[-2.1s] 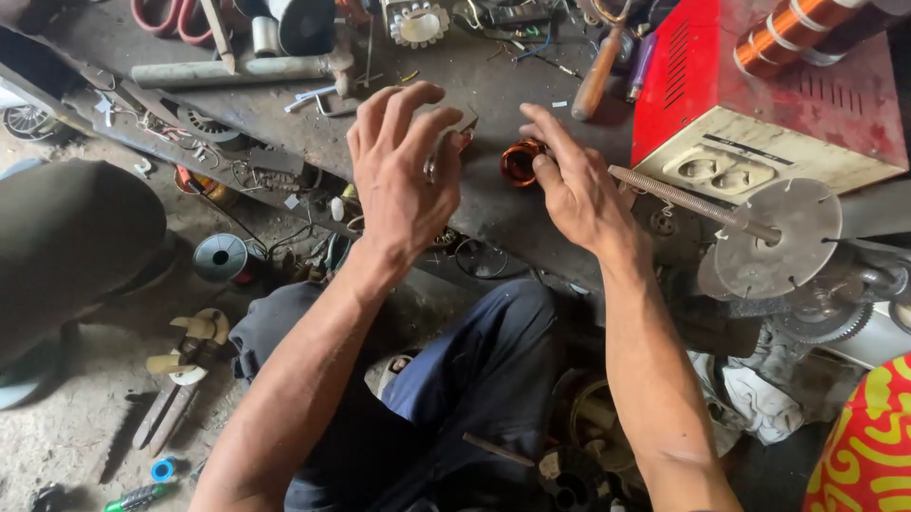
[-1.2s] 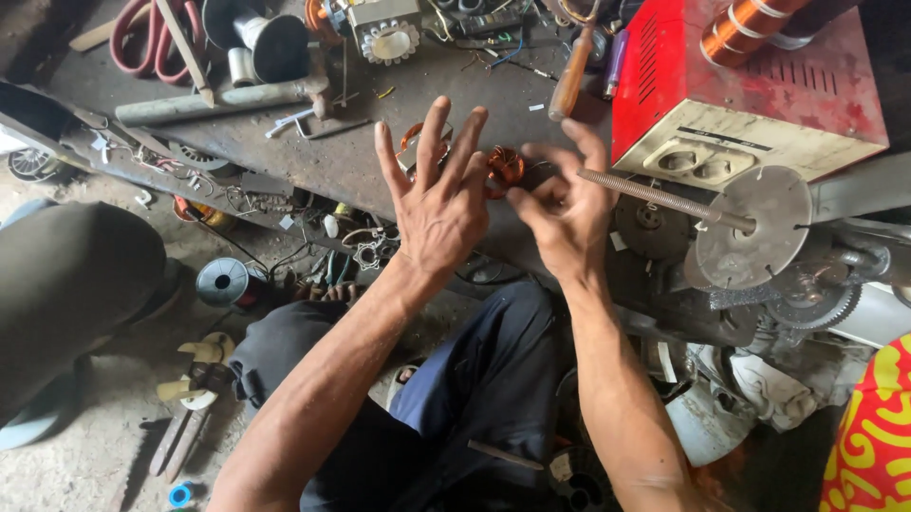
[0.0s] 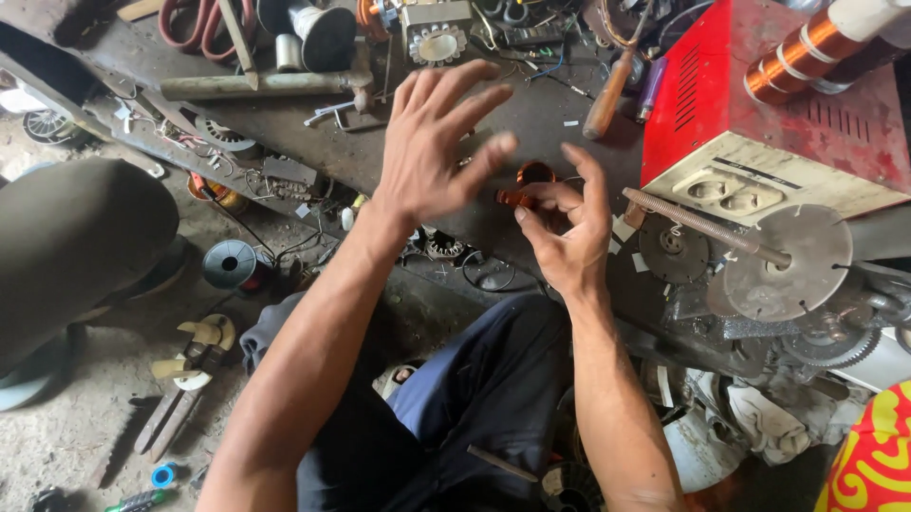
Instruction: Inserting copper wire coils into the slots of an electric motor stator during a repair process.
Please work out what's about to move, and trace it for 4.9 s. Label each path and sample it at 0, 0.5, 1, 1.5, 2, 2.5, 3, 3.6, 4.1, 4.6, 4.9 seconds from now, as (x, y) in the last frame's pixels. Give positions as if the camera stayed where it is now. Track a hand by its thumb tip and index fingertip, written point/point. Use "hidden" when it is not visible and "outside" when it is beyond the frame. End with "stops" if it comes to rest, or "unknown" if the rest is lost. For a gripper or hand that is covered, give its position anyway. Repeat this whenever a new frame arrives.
copper wire coil: (515, 198) (518, 207) (507, 210) (512, 202) (507, 204) (512, 204) (512, 200) (486, 216) (494, 220) (498, 217) (503, 219)
copper wire coil: (535, 175) (535, 175) (536, 181) hidden hidden hidden hidden hidden (514, 208) stops
left hand: (516, 142)/(511, 90) (518, 227)/(524, 194) (507, 224)/(507, 203) (508, 217)/(500, 203) (507, 220)/(496, 187) (491, 210)/(505, 181) (522, 231)/(522, 206) (513, 234)/(510, 226) (497, 231)/(498, 226) (502, 226)/(502, 232) (503, 216)/(509, 233)
right hand: (525, 218)/(566, 153) (529, 214)/(568, 152) (533, 206)/(534, 135) (518, 232)/(556, 138) (525, 223)/(550, 143) (508, 216)/(545, 156) (530, 209)/(534, 198) (517, 218)/(506, 210) (517, 213)/(505, 204) (518, 208)/(505, 198) (522, 209)/(508, 195)

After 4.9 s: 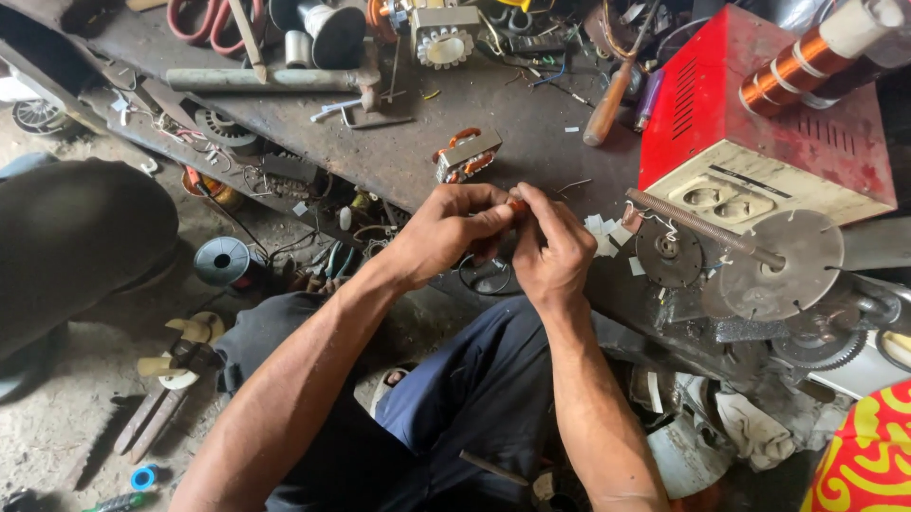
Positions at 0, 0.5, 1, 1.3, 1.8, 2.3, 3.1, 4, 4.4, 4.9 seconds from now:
copper wire coil: (514, 208) (514, 210) (509, 215) (519, 216) (518, 222) (516, 220) (522, 231) (503, 218) (510, 222) (515, 215)
left hand: (510, 209)/(514, 225) (506, 226)/(511, 239) (505, 219)/(507, 238) (508, 215)/(511, 233) (515, 243)/(522, 240) (513, 230)/(520, 225) (521, 243)/(526, 247) (515, 228)/(501, 202) (520, 248)/(506, 216) (502, 213)/(490, 199)
right hand: (529, 202)/(516, 187) (520, 223)/(508, 192) (519, 214)/(516, 210) (534, 220)/(533, 212) (540, 206)/(532, 214) (558, 198)/(550, 205) (539, 208)/(541, 216) (580, 175)/(587, 168) (503, 247)/(520, 249) (509, 227)/(511, 195)

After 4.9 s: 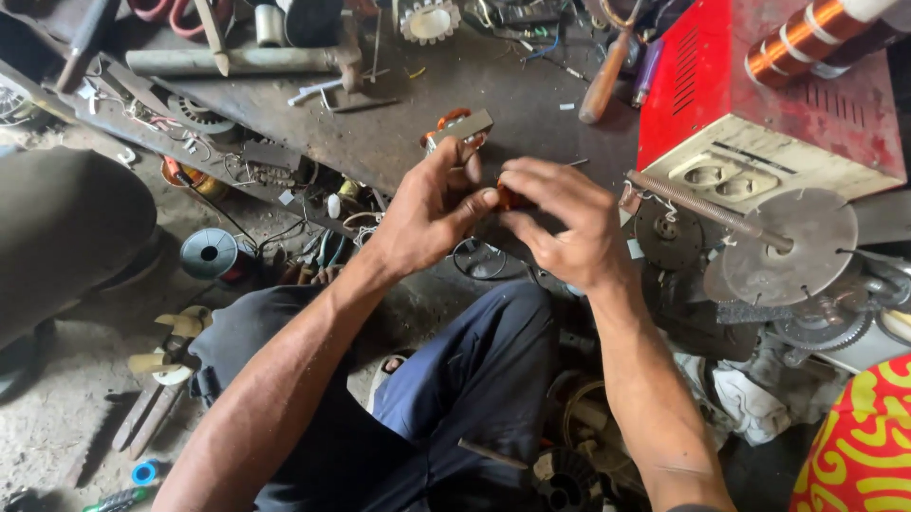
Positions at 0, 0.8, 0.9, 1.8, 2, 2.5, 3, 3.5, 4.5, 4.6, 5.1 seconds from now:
copper wire coil: (505, 198) (495, 201) (493, 198) (490, 206) (486, 192) (498, 183) (475, 198) (478, 209) (488, 188) (489, 186) (479, 185)
left hand: (491, 196)/(479, 182) (510, 115)/(484, 147) (511, 119)/(485, 141) (491, 193)/(491, 210) (483, 180)/(485, 204) (479, 175)/(483, 197) (471, 167)/(474, 198) (486, 180)/(469, 211) (432, 205)/(453, 189) (446, 209)/(464, 193) (446, 207)/(464, 196)
right hand: (499, 211)/(500, 177) (512, 198)/(512, 181) (511, 196)/(511, 179) (505, 191)/(502, 178) (494, 212)/(509, 189) (467, 209)/(484, 194) (467, 196)/(482, 201) (482, 198)/(484, 204) (485, 209)/(490, 221) (484, 207)/(487, 218) (475, 204)/(480, 220)

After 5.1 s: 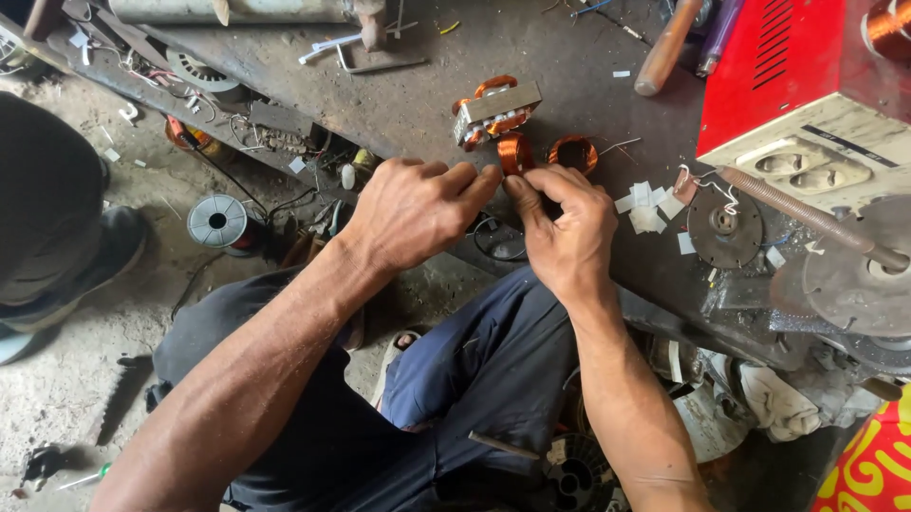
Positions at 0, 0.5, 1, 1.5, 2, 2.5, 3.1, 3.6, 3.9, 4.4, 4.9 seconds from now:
motor stator with copper windings: (497, 112) (497, 112) (497, 112) (498, 109) (501, 116) (496, 115) (485, 109) (493, 122) (507, 124) (512, 141) (499, 130)
copper wire coil: (514, 154) (512, 152) (499, 154) (501, 150) (494, 150) (498, 138) (507, 124) (502, 140) (504, 144) (506, 158) (505, 136)
left hand: (473, 179)/(494, 165) (456, 163)/(479, 147) (459, 169)/(495, 146) (467, 128)/(479, 81) (472, 149)/(482, 110) (445, 110)/(490, 101) (437, 106)/(498, 114) (449, 126)/(494, 128) (436, 122)/(492, 128) (433, 147)/(487, 141) (443, 165)/(479, 157)
right hand: (508, 177)/(512, 195) (505, 173)/(513, 189) (504, 175)/(510, 180) (503, 177)/(506, 177) (503, 163)/(508, 168) (497, 158)/(506, 161) (492, 150)/(513, 138) (499, 180)/(498, 154) (501, 170)/(506, 163) (496, 181)/(506, 169) (496, 157)/(511, 158)

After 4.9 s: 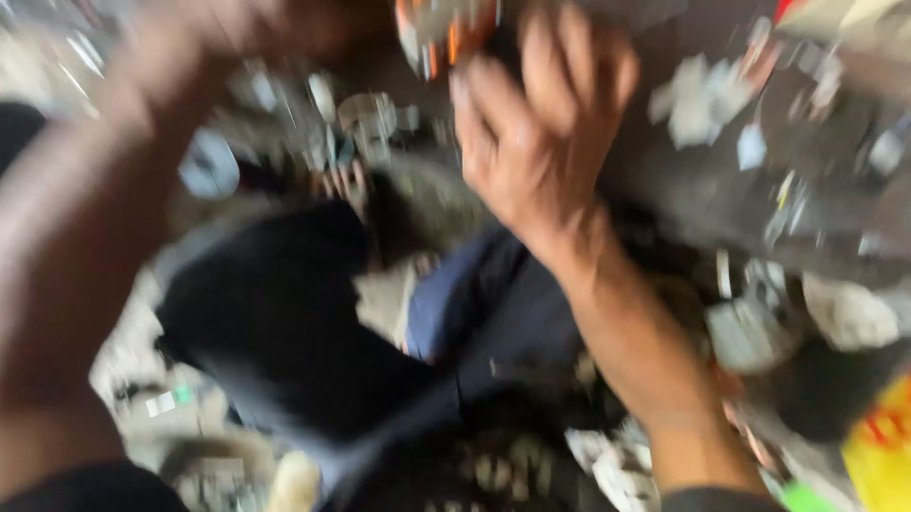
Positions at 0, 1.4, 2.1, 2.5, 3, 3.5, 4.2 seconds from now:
motor stator with copper windings: (446, 28) (430, 43) (423, 42) stops
copper wire coil: (463, 36) (446, 72) (439, 69) (438, 62) stops
flat gray stick tool: hidden (556, 100) (542, 98) (526, 102) (545, 86) (541, 83) (542, 94)
left hand: (400, 92)/(441, 73) (381, 55)/(422, 32) (381, 53)/(416, 28) (380, 57)/(412, 42) (364, 50)/(409, 22) (380, 57)/(412, 29) (375, 55)/(401, 33)
right hand: (456, 70)/(476, 69) (489, 92)/(490, 61) (476, 88)/(476, 63) (461, 95)/(456, 75) (479, 78)/(477, 62) (468, 78)/(466, 63) (467, 91)/(458, 75)

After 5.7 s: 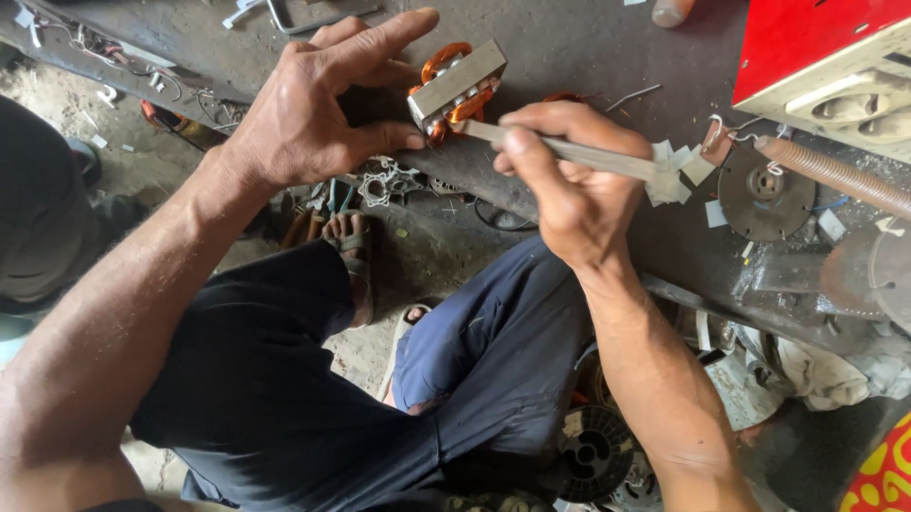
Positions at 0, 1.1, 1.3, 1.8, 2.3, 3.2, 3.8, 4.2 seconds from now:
flat gray stick tool: (559, 148) (473, 213) (452, 171) (454, 179) (455, 171) (452, 205) (442, 218) hidden
left hand: (415, 146)/(423, 10) (417, 148)/(437, 23) (415, 150)/(442, 26) (429, 161)/(435, 7) (427, 161)/(435, 9) (429, 155)/(427, 16) (420, 163)/(428, 32) (363, 108)/outside
right hand: (515, 139)/(508, 121) (482, 151)/(467, 128) (461, 135)/(462, 135) (463, 154)/(467, 125) (465, 155)/(468, 141) (464, 154)/(463, 135) (455, 155)/(456, 136) (484, 193)/(479, 168)

